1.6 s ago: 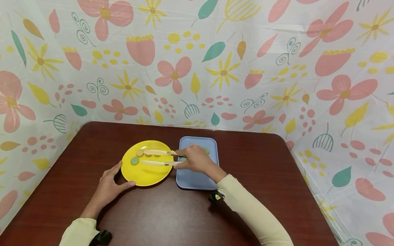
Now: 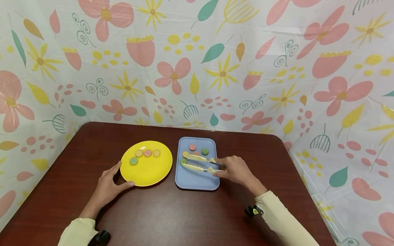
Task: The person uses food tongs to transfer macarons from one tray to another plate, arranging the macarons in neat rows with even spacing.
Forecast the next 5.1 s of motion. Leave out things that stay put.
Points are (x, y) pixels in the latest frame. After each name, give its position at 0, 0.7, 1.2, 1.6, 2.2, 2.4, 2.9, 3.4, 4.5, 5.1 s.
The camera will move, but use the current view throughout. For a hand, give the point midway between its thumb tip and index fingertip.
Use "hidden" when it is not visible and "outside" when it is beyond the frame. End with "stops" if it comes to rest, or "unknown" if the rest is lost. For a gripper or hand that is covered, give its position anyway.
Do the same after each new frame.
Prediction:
cream-tipped food tongs: (204, 164) (203, 166) (203, 164) (199, 158) (181, 155) (175, 155) (167, 158) (166, 160) (219, 147) (223, 153)
green macaron: (184, 161) (184, 161) (184, 159) (178, 154) (160, 153) (155, 154) (148, 157) (148, 160) stops
right hand: (219, 167) (218, 169) (218, 167) (215, 162) (197, 158) (191, 158) (182, 160) (182, 161) (234, 150) (238, 155)

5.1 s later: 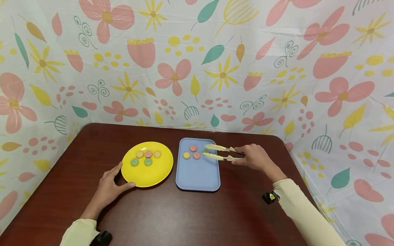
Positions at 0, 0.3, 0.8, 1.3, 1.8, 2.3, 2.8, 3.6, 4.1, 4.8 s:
cream-tipped food tongs: (224, 154) (225, 155) (224, 155) (225, 154) (227, 149) (222, 146) (213, 145) (190, 151) (181, 155) (175, 160)
green macaron: (206, 152) (206, 152) (206, 152) (207, 150) (208, 144) (202, 142) (192, 140) (169, 148) (161, 154) (157, 160)
right hand: (239, 156) (240, 157) (239, 157) (240, 156) (243, 151) (237, 149) (228, 147) (205, 154) (196, 157) (192, 163)

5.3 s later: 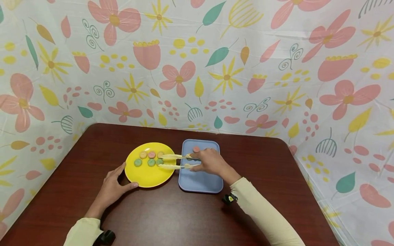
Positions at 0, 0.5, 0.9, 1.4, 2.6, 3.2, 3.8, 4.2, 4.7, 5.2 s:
cream-tipped food tongs: (179, 162) (199, 154) (215, 153) (220, 160) (218, 161) (208, 156) (188, 156) (173, 157) (162, 164) (158, 169)
pink macaron: (200, 157) (200, 157) (200, 157) (200, 157) (199, 156) (187, 151) (165, 152) (152, 155) (141, 163) (139, 169)
right hand: (196, 164) (214, 157) (229, 156) (234, 162) (233, 164) (223, 160) (202, 158) (189, 159) (178, 166) (174, 169)

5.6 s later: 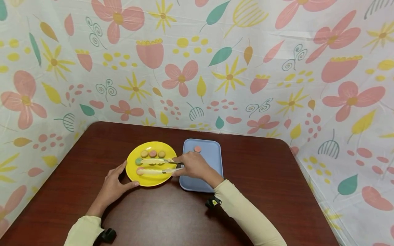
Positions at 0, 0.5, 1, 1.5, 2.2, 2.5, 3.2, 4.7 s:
cream-tipped food tongs: (162, 167) (181, 158) (205, 154) (210, 158) (209, 160) (209, 160) (209, 156) (178, 162)
yellow macaron: (191, 156) (191, 156) (191, 156) (191, 156) (191, 156) (191, 156) (189, 151) (157, 160)
right hand: (178, 168) (198, 161) (219, 158) (225, 161) (223, 164) (223, 164) (224, 160) (195, 165)

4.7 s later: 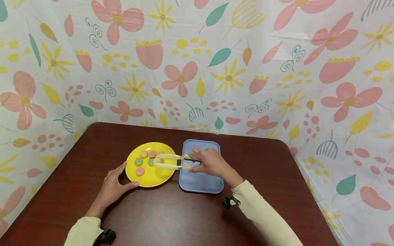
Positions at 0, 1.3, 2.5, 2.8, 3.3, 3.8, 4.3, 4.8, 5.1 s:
cream-tipped food tongs: (178, 162) (174, 166) (215, 150) (213, 152) (214, 152) (215, 151) (210, 152) (200, 159) (191, 163)
yellow macaron: (157, 161) (150, 171) stops
pink macaron: (197, 150) (197, 150) (197, 150) (197, 150) (197, 149) (198, 148) (190, 148) (178, 156) (170, 160)
right hand: (194, 165) (191, 168) (229, 152) (228, 154) (228, 155) (229, 154) (224, 156) (214, 162) (206, 166)

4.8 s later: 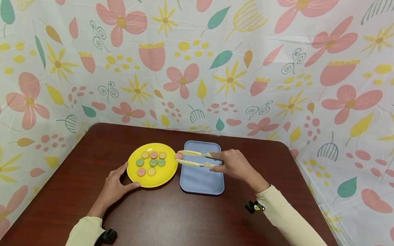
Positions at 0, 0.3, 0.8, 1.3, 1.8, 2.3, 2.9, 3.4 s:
cream-tipped food tongs: (201, 160) (192, 164) (183, 169) (181, 170) (182, 171) (203, 162) (240, 158) (252, 166)
pink macaron: (179, 156) (171, 161) (162, 168) (162, 169) stops
right hand: (215, 163) (207, 166) (198, 171) (197, 172) (198, 173) (217, 166) (252, 165) (265, 172)

